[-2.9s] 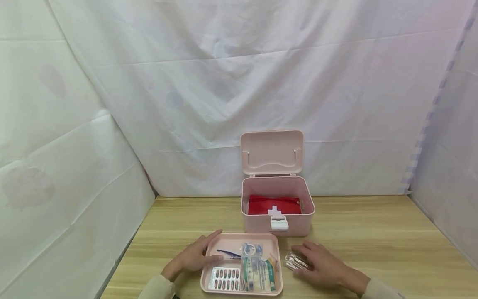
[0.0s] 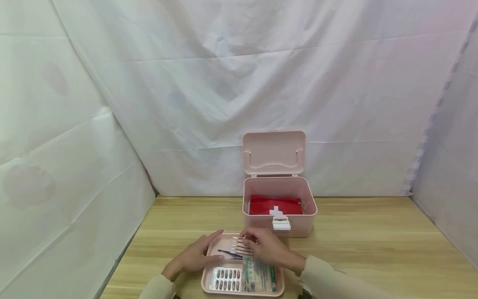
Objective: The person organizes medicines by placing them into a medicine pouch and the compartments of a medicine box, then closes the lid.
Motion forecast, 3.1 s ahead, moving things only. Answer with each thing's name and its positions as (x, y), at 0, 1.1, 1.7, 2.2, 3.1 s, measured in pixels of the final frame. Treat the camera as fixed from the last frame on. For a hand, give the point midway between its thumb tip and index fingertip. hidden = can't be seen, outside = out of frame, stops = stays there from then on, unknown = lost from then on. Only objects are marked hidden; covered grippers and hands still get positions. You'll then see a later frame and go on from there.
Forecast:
left hand: (222, 246) (223, 246) (222, 245) (217, 247) (211, 253)
right hand: (240, 245) (245, 247) (269, 250) (280, 256) (276, 254)

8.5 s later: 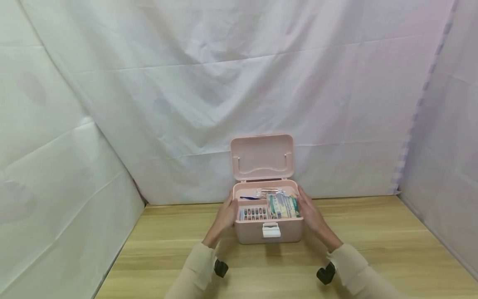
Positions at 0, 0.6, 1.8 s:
right hand: (301, 191) (300, 191) (294, 166)

